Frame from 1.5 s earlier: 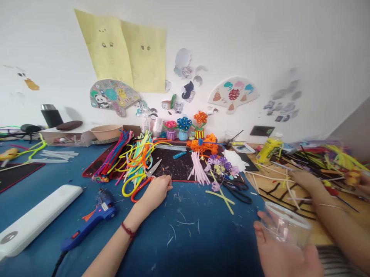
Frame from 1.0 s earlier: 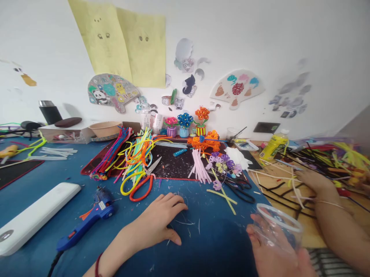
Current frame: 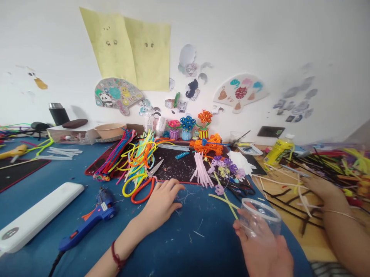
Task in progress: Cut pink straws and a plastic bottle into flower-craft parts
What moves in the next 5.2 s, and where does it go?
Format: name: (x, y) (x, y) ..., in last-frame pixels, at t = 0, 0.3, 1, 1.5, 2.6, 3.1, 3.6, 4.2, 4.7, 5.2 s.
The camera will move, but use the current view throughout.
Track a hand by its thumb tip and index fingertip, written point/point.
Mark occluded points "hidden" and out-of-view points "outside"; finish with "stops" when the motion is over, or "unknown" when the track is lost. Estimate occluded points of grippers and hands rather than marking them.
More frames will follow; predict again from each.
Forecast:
clear plastic jar: (260, 219) (262, 207) (241, 179) (204, 140) (178, 156) (180, 157) (183, 153) (179, 158) (186, 154) (184, 157)
left hand: (183, 205)/(187, 193) (194, 235)/(203, 232) (192, 170)/(191, 173) (196, 171)/(193, 173) (165, 154)/(171, 154) unknown
right hand: (278, 229)/(250, 207) (280, 212)/(254, 194) (251, 186)/(241, 173) (209, 141)/(206, 137) (180, 161)/(179, 158) (180, 161)/(178, 158) (188, 158)/(179, 151) (187, 158)/(175, 156) (196, 152)/(180, 154) (193, 160)/(181, 152)

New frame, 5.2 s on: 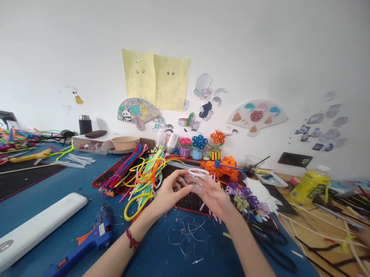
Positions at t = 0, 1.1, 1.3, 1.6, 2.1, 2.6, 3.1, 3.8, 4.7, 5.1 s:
clear plastic jar: (198, 180) (193, 179) (193, 180) (193, 178) (192, 178) (197, 184) (199, 185) (196, 186) (184, 184) (183, 187)
left hand: (192, 187)/(190, 175) (185, 187)/(189, 185) (185, 187)/(189, 186) (185, 186)/(188, 184) (184, 187)/(187, 189) (187, 196)/(189, 193) (188, 191)/(189, 192) (191, 193)/(187, 201) (188, 192)/(184, 180) (187, 194)/(180, 175)
right hand: (208, 186)/(194, 174) (201, 183)/(192, 176) (201, 183)/(190, 175) (202, 182)/(191, 174) (202, 184)/(190, 173) (207, 189)/(191, 179) (211, 188)/(196, 177) (206, 177)/(190, 172) (194, 182)/(196, 170) (226, 173)/(225, 164)

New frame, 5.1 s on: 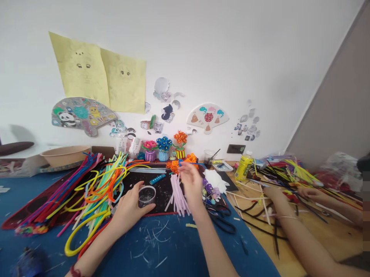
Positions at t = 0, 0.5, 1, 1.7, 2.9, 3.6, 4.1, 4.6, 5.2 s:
white paper tissue: (215, 180) (215, 180) (213, 179) (216, 148) (145, 186) (143, 192) (144, 193) (135, 201) (125, 200)
white paper tissue: hidden hidden hidden (222, 154) hidden (268, 206) (227, 166) (217, 189) (217, 189)
left hand: (152, 203)/(144, 184) (150, 193)/(142, 184) (149, 193)/(144, 188) (146, 191)/(142, 184) (146, 187)/(145, 185) (149, 191)/(148, 193) (151, 194)/(151, 195) (148, 193)/(152, 193) (129, 191)/(137, 188)

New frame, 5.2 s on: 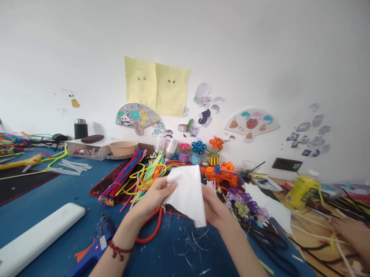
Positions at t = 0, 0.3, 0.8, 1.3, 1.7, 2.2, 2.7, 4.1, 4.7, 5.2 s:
clear plastic jar: (187, 201) (187, 201) (187, 201) (187, 201) (187, 201) (191, 199) (195, 197) (195, 193) (199, 197) (198, 190)
white paper tissue: (187, 192) (187, 190) (192, 195) (199, 194) (191, 190) (190, 201) (188, 196) (189, 195) (192, 199) (186, 193)
left hand: (181, 185)/(183, 184) (167, 182)/(168, 184) (180, 182)/(177, 190) (188, 205)/(201, 187) (175, 197)/(191, 182) (181, 209)/(194, 204) (191, 208)/(193, 208) (193, 192)/(193, 197) (198, 199)/(195, 210) (189, 192)/(192, 198)
right hand: (197, 187)/(187, 185) (199, 185)/(200, 181) (198, 187)/(198, 180) (203, 184)/(198, 180) (208, 180)/(207, 185) (185, 205)/(188, 194) (192, 203)/(190, 186) (199, 195)/(192, 181) (204, 187)/(198, 178) (198, 195)/(197, 175)

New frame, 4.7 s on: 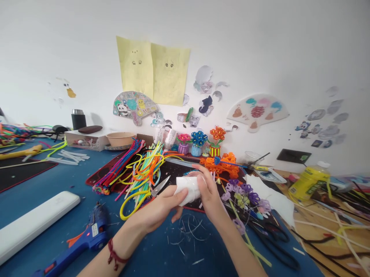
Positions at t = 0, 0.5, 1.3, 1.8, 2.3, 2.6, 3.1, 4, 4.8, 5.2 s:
clear plastic jar: (193, 188) (192, 180) (196, 186) (196, 186) (193, 185) (193, 184) (193, 186) (189, 184) (187, 182) (186, 185)
white paper tissue: (184, 190) (178, 183) (183, 191) (183, 189) (178, 186) (177, 185) (178, 187) (174, 185) (185, 188) (190, 193)
left hand: (190, 190)/(188, 201) (180, 183)/(184, 189) (186, 191)/(184, 202) (184, 187)/(185, 201) (179, 181)/(185, 186) (185, 185)/(189, 188) (194, 200)/(193, 194) (192, 199)/(191, 187) (191, 206)/(197, 198) (197, 218)/(201, 201)
right hand: (199, 177)/(193, 168) (191, 186)/(192, 165) (195, 186)/(191, 170) (196, 192)/(194, 175) (187, 195)/(192, 175) (193, 189)/(191, 173) (187, 195)/(190, 172) (187, 195)/(189, 171) (197, 179)/(190, 171) (200, 174)/(187, 176)

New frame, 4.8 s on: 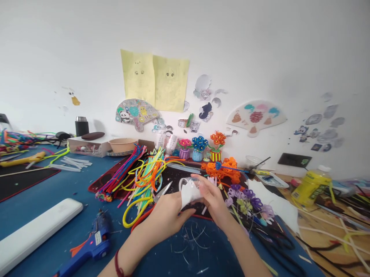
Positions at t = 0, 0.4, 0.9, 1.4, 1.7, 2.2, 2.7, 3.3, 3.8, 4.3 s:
clear plastic jar: (191, 188) (191, 191) (196, 197) (194, 195) (199, 195) (207, 192) (208, 175) (207, 174) (198, 184) (194, 194)
white paper tissue: (188, 194) (193, 199) (198, 204) (192, 198) (198, 204) (174, 187) (178, 186) (177, 201) (176, 199) (175, 195)
left hand: (195, 212)/(200, 203) (201, 224)/(204, 206) (204, 228)/(199, 198) (194, 214)/(194, 210) (205, 217)/(205, 217) (174, 178)/(174, 178) (178, 187)/(175, 174) (175, 196)/(179, 191) (173, 193)/(176, 189) (174, 190)/(174, 184)
right hand: (200, 184)/(192, 177) (202, 180)/(190, 181) (198, 183)/(193, 202) (198, 181)/(193, 194) (203, 177)/(190, 191) (213, 174)/(195, 178) (218, 172)/(211, 169) (218, 171)/(205, 172) (198, 189)/(198, 177) (190, 202)/(194, 181)

